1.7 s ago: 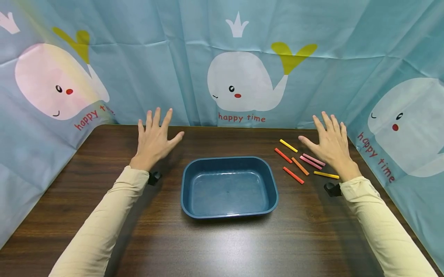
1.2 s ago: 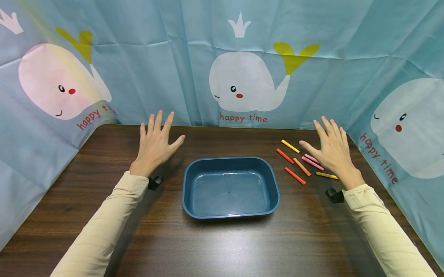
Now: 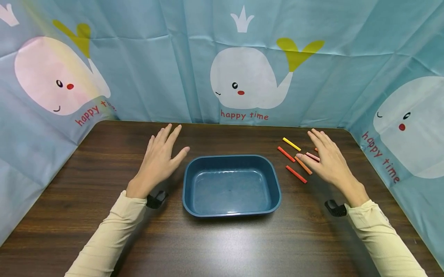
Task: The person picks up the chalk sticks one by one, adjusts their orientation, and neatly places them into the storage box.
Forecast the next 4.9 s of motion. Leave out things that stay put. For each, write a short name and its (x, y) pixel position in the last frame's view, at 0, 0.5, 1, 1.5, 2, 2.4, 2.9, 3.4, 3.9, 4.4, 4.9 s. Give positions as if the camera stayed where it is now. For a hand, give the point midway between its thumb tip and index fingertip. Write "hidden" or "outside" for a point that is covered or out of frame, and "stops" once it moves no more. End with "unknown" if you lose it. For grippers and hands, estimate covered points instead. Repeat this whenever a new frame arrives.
red chalk stick: (296, 174) (296, 174) (296, 174) (296, 174) (296, 174) (296, 174) (296, 174) (295, 174) (295, 173) (292, 171) (287, 168)
right hand: (300, 144) (298, 150) (295, 157) (293, 164) (292, 167) (290, 172) (291, 175) (291, 175) (290, 173) (286, 171) (282, 167)

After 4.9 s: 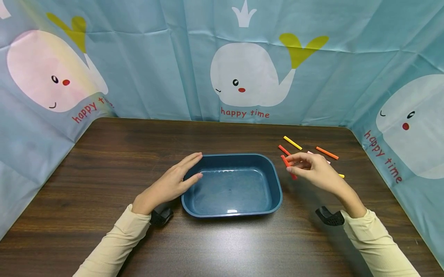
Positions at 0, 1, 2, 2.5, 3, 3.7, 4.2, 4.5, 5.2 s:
red chalk stick: (289, 167) (269, 167) (244, 172) (232, 176) (223, 171) (216, 178) (211, 181) (207, 183) (199, 189)
right hand: (283, 167) (263, 165) (238, 169) (225, 172) (217, 168) (210, 175) (206, 179) (202, 180) (198, 184)

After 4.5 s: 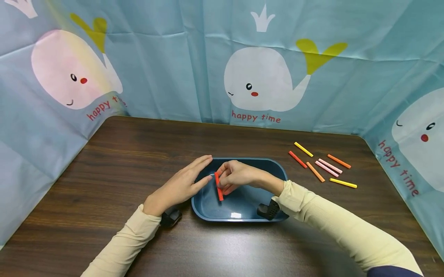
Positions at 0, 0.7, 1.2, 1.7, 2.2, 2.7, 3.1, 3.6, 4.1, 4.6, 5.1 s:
red chalk stick: (219, 186) (211, 191) (205, 192) stops
right hand: (213, 183) (208, 186) (212, 184) (222, 178) (234, 172) (246, 165) (257, 161) (267, 158) (276, 156) (284, 155) (289, 155)

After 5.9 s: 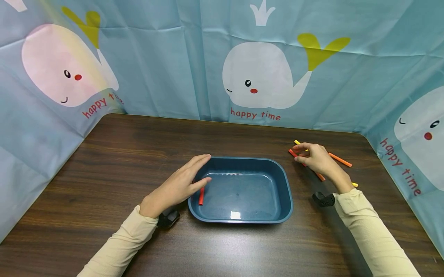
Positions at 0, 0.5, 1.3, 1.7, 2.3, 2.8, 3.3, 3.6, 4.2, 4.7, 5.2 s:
red chalk stick: (297, 157) (296, 157) (294, 158) (292, 158) (291, 158) (284, 158) (275, 159) (267, 160) (251, 165) (238, 172) (230, 181)
right hand: (291, 154) (290, 156) (287, 155) (287, 155) (284, 153) (280, 153) (270, 154) (260, 154) (244, 160) (231, 168) (223, 177)

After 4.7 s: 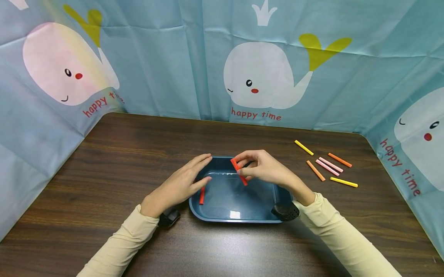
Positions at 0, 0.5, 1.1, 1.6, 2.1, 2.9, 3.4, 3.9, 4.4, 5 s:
red chalk stick: (239, 172) (231, 181) (223, 188) (217, 189) (208, 192) stops
right hand: (232, 167) (224, 177) (216, 183) (211, 183) (209, 181) (227, 174) (241, 169) (252, 169) (269, 163) (288, 159)

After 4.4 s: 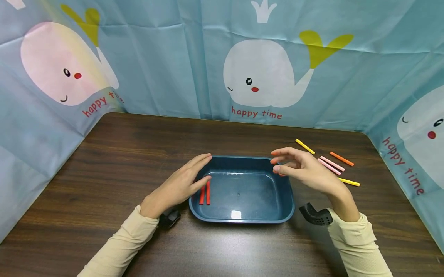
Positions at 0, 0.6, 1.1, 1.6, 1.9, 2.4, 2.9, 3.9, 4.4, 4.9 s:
light orange chalk stick: (317, 170) (317, 170) (317, 170) (317, 170) (317, 170) (316, 169) (315, 167) (304, 161) (301, 160) (295, 159)
right hand: (269, 163) (289, 159) (296, 160) (306, 164) (310, 165) (310, 168) (308, 166) (298, 160) (296, 158) (289, 157)

